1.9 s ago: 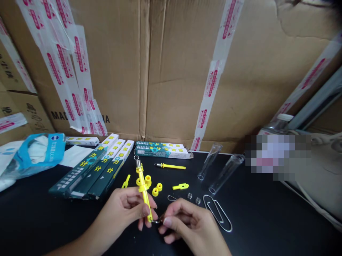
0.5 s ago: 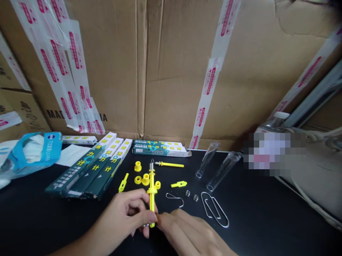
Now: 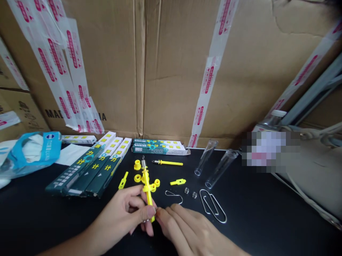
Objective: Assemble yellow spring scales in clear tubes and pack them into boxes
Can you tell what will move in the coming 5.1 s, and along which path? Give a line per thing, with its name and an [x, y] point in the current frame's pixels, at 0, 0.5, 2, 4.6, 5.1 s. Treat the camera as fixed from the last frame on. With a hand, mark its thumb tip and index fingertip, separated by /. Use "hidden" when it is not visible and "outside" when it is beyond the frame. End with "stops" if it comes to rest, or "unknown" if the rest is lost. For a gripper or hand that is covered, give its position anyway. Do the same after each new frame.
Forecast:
yellow plunger rod with metal spring: [148, 192] [147, 196] [147, 197] [134, 222] [132, 223]
metal wire hook: [146, 220] [145, 224] [142, 234] hidden hidden
left hand: [165, 212]/[152, 211] [165, 216]/[148, 219] [163, 212]/[150, 217] [150, 189]/[154, 211] [147, 189]/[155, 212]
right hand: [168, 225]/[157, 216] [160, 228]/[159, 224] [163, 224]/[159, 227] unknown

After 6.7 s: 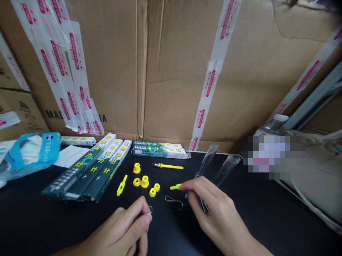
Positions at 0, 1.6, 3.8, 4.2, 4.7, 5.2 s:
yellow plunger rod with metal spring: [140, 226] [131, 239] [129, 216] [128, 196] [130, 201] [132, 207]
left hand: [154, 210]/[146, 228] [150, 203]/[149, 223] [130, 203]/[135, 226] [130, 190]/[130, 205] unknown
right hand: [193, 190]/[180, 193] [174, 221]/[157, 229] [193, 187]/[186, 185] [191, 187]/[184, 186] [190, 189]/[182, 188] [189, 190]/[180, 189]

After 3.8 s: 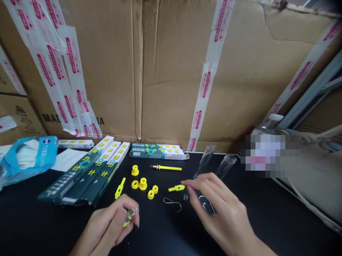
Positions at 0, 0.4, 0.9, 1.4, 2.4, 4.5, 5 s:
yellow plunger rod with metal spring: [127, 219] [126, 199] [128, 204] [130, 210] [128, 202] [128, 229] [129, 222]
left hand: [128, 206]/[134, 230] [128, 193]/[128, 209] unknown
right hand: [191, 188]/[183, 186] [189, 188]/[182, 187] [188, 190]/[180, 190] [187, 191]/[178, 191] [186, 191]/[178, 191] unknown

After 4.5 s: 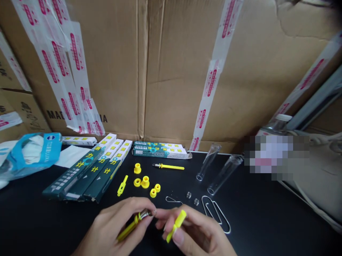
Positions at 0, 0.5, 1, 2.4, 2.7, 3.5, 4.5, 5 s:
yellow plunger rod with metal spring: [130, 227] [131, 220] [131, 224] [131, 225] [131, 224] [132, 224] [138, 219] [145, 215]
flat yellow slotted connector: hidden hidden [177, 221] [179, 209] [174, 210] [174, 210] [175, 220] [174, 219]
left hand: [146, 215]/[155, 211] [148, 211]/[153, 211] [148, 211]/[151, 212] [149, 215]/[153, 218] [150, 213]/[153, 217] [148, 214]/[153, 216] [148, 214]/[154, 218] [147, 214]/[154, 220]

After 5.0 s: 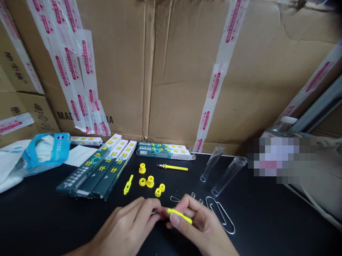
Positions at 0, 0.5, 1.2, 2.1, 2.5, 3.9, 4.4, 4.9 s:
yellow plunger rod with metal spring: [151, 213] [144, 214] [146, 213] [150, 210] [148, 211] [149, 209] [152, 209] [153, 212]
flat yellow slotted connector: [180, 216] [174, 209] [174, 222] [170, 218] [173, 220] [176, 209] [176, 207] [179, 206]
left hand: [153, 211]/[160, 217] [155, 208]/[157, 212] [153, 209]/[155, 214] [151, 207]/[157, 211] [154, 207]/[159, 211] [163, 201]/[167, 201] [164, 202]/[166, 203] [162, 206]/[165, 209]
right hand: [170, 213]/[177, 219] [169, 205]/[167, 212] [163, 214]/[159, 223] [164, 209]/[165, 225] [160, 207]/[155, 214] [168, 203]/[159, 200] [170, 204]/[159, 203] [173, 202]/[162, 203]

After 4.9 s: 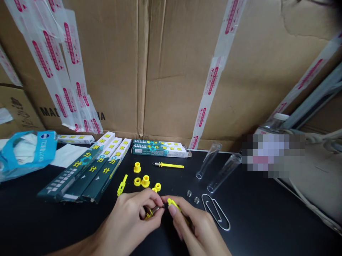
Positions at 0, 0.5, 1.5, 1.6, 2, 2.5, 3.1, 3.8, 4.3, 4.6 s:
yellow plunger rod with metal spring: [148, 214] [148, 214] [150, 217] [148, 217] [141, 223] [128, 233] [145, 241] outside [154, 252] [155, 252]
metal wire hook: hidden hidden hidden hidden hidden [96, 254] outside hidden hidden hidden
flat yellow slotted connector: [175, 207] [174, 216] [167, 214] [167, 212] [164, 210] [166, 213] [187, 200] [167, 207] [169, 207] [171, 210]
small clear nut: [189, 193] [189, 193] [189, 193] [189, 193] [189, 193] [189, 193] [189, 193] [189, 193] [185, 196] [183, 199]
left hand: [158, 207]/[161, 210] [158, 208]/[159, 212] [154, 212]/[161, 214] [153, 214]/[159, 210] [167, 209]/[148, 206] [174, 201]/[149, 195] [181, 203]/[177, 216] [167, 203]/[172, 225] [171, 205]/[175, 214] [173, 214]/[175, 219]
right hand: [168, 204]/[157, 203] [167, 214]/[168, 219] [160, 212]/[170, 225] [159, 209]/[169, 223] [167, 210]/[173, 229] [177, 217]/[165, 227] [179, 200]/[177, 203] [193, 190]/[182, 187] [188, 195]/[182, 193] [183, 197]/[179, 194]

